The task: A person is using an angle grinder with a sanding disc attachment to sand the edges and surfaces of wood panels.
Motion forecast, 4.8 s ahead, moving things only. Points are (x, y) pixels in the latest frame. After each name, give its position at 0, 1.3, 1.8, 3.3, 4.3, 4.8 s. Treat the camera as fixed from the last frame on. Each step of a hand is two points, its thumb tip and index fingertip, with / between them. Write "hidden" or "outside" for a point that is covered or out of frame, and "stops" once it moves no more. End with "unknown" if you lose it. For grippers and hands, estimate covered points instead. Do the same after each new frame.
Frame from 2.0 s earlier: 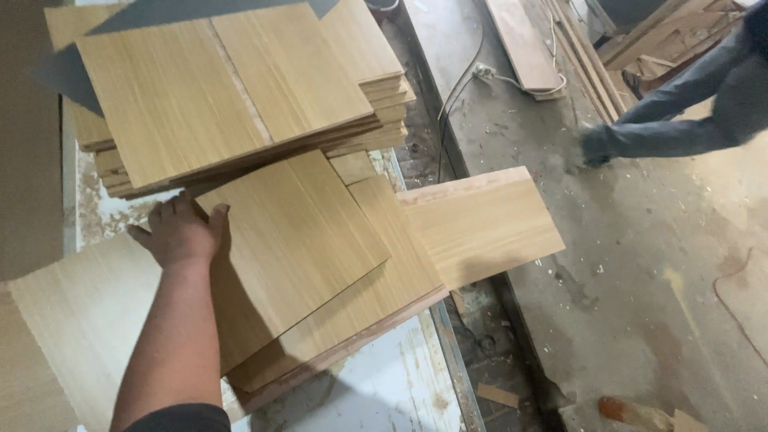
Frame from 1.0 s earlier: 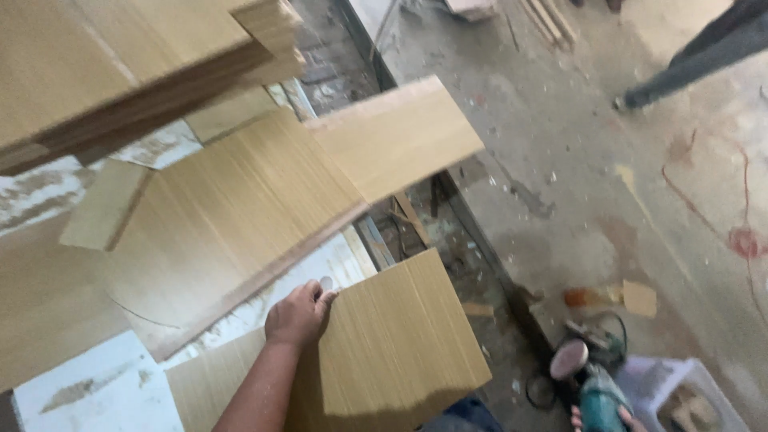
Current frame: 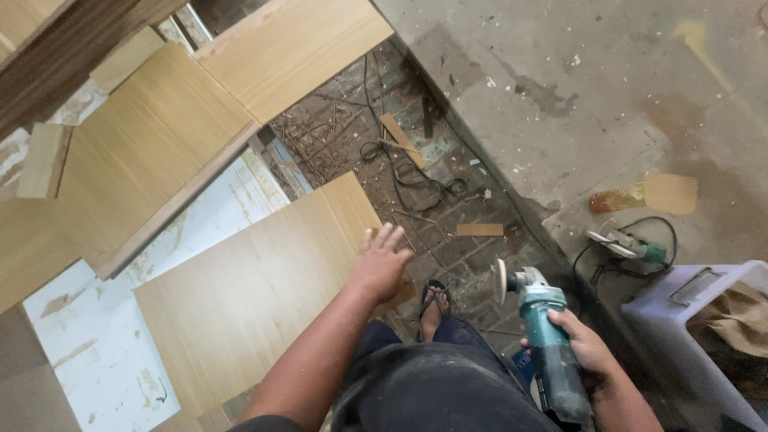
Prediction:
teal and black angle grinder with sanding disc: (550, 342) (466, 308) (449, 283) (411, 217) (420, 204) (413, 197)
left hand: (402, 277)/(412, 254) (306, 268)/(267, 256) (308, 267)/(269, 256) (316, 271)/(270, 256) stops
right hand: (549, 313)/(536, 315) (436, 284)/(441, 273) (417, 257)/(423, 255) (386, 191)/(396, 188) (407, 174)/(406, 183) (396, 167)/(393, 192)

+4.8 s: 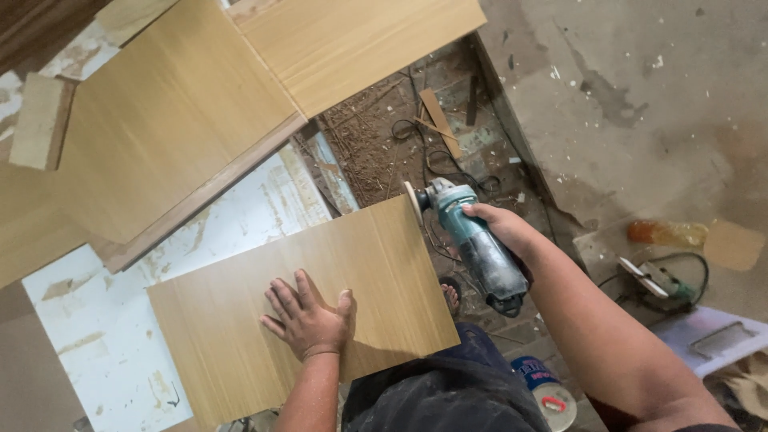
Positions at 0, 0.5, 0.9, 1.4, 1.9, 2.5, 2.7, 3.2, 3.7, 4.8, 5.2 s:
teal and black angle grinder with sanding disc: (478, 246) (480, 256) (483, 268) (480, 255) (488, 285) (501, 326) (505, 344) (518, 381) (560, 423) (530, 393) (516, 366)
left hand: (346, 295)/(297, 273) (346, 294)/(297, 272) (346, 293)/(297, 273) (347, 293)/(298, 272) (346, 293)/(297, 272) (345, 293)/(297, 272) (345, 292)/(296, 272) (345, 291)/(297, 272) (434, 302)/(435, 288) (345, 297)/(302, 274) (350, 297)/(304, 274)
right hand: (465, 209)/(452, 232) (467, 219)/(458, 240) (470, 232)/(465, 244) (468, 217)/(455, 237) (475, 246)/(471, 255) (486, 290)/(484, 284) (491, 309)/(493, 296) (499, 351)/(503, 332) (538, 387)/(533, 363) (508, 356)/(504, 340) (489, 327)/(487, 327)

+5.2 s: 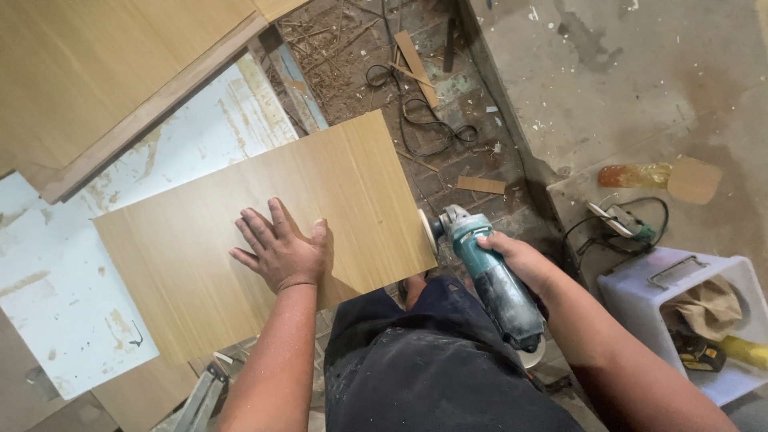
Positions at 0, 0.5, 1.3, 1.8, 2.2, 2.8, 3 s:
teal and black angle grinder with sanding disc: (493, 278) (475, 232) (559, 303) (537, 321) (506, 307) (489, 252) (477, 216)
left hand: (323, 225)/(272, 201) (324, 226)/(273, 201) (404, 234)/(413, 211) (388, 216)/(376, 194) (314, 215)/(269, 196) (321, 222)/(273, 196) (325, 223)/(275, 197)
right hand: (467, 241)/(464, 246) (443, 194)/(451, 216) (538, 264)/(534, 288) (519, 285)/(507, 265) (489, 274)/(480, 257) (462, 219)/(457, 210) (448, 184)/(450, 192)

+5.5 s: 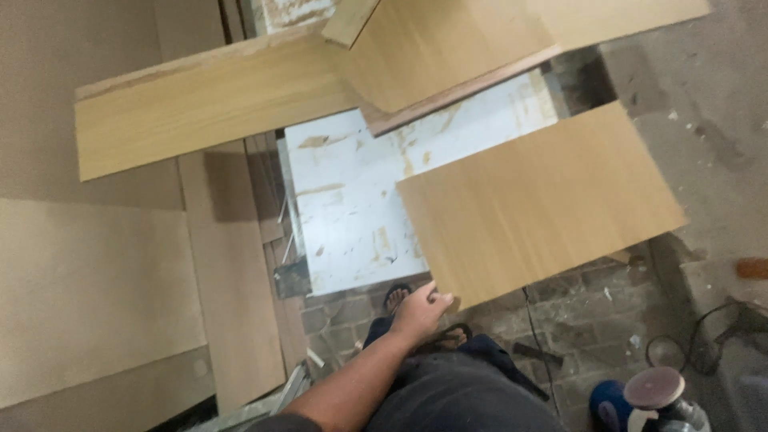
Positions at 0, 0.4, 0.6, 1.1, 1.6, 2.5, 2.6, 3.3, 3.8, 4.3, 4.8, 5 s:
teal and black angle grinder with sanding disc: hidden hidden outside (426, 395) (419, 379) (459, 359) (466, 356) (521, 336) (555, 323) (588, 320) (530, 337) (492, 352)
left hand: (448, 297)/(433, 285) (447, 287)/(437, 263) (457, 248)/(457, 226) (486, 258)/(495, 215) (485, 257)/(495, 214) (483, 259)/(492, 214) (482, 259)/(491, 214) (475, 261)/(487, 215) (471, 263)/(488, 217) (472, 262)/(485, 216) (479, 263)/(492, 214) (481, 263)/(493, 216)

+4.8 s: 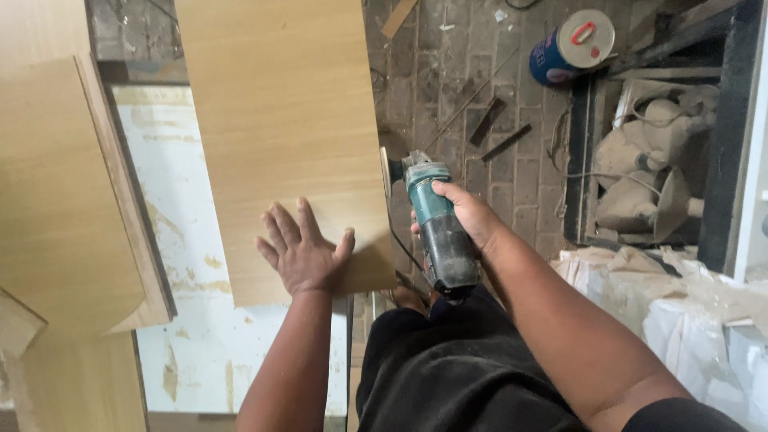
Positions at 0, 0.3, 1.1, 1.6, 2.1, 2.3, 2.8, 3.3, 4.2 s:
teal and black angle grinder with sanding disc: (438, 226) (444, 270) (448, 321) (433, 218) (433, 155) (431, 134) (434, 89) (434, 45) (464, 92)
left hand: (352, 233)/(300, 200) (353, 232)/(301, 200) (351, 233)/(300, 201) (351, 233)/(302, 202) (358, 240)/(309, 206) stops
right hand: (426, 183)/(426, 204) (434, 226)/(425, 252) (434, 285)/(432, 300) (423, 176)/(417, 196) (426, 107)/(406, 144) (425, 86)/(403, 125) (427, 42)/(405, 85) outside/(403, 44) (462, 51)/(438, 83)

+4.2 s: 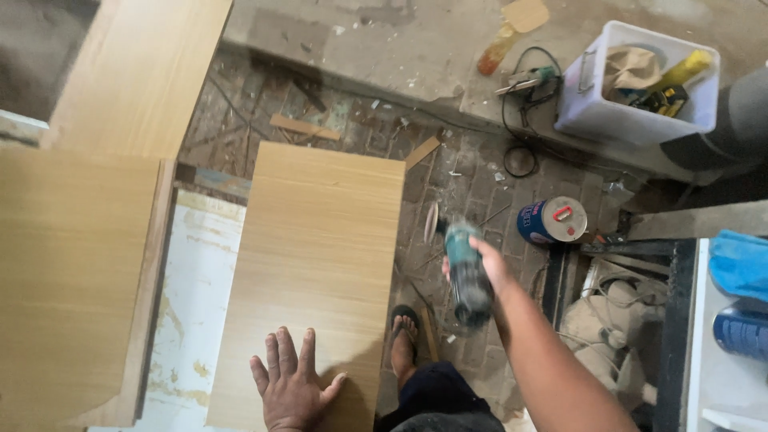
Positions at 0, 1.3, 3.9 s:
teal and black angle grinder with sanding disc: (466, 269) (457, 268) (547, 231)
left hand: (346, 379)/(308, 333) (367, 383)/(341, 350) unknown
right hand: (470, 239)/(446, 253) (469, 239)/(439, 253) (550, 211)/(522, 243)

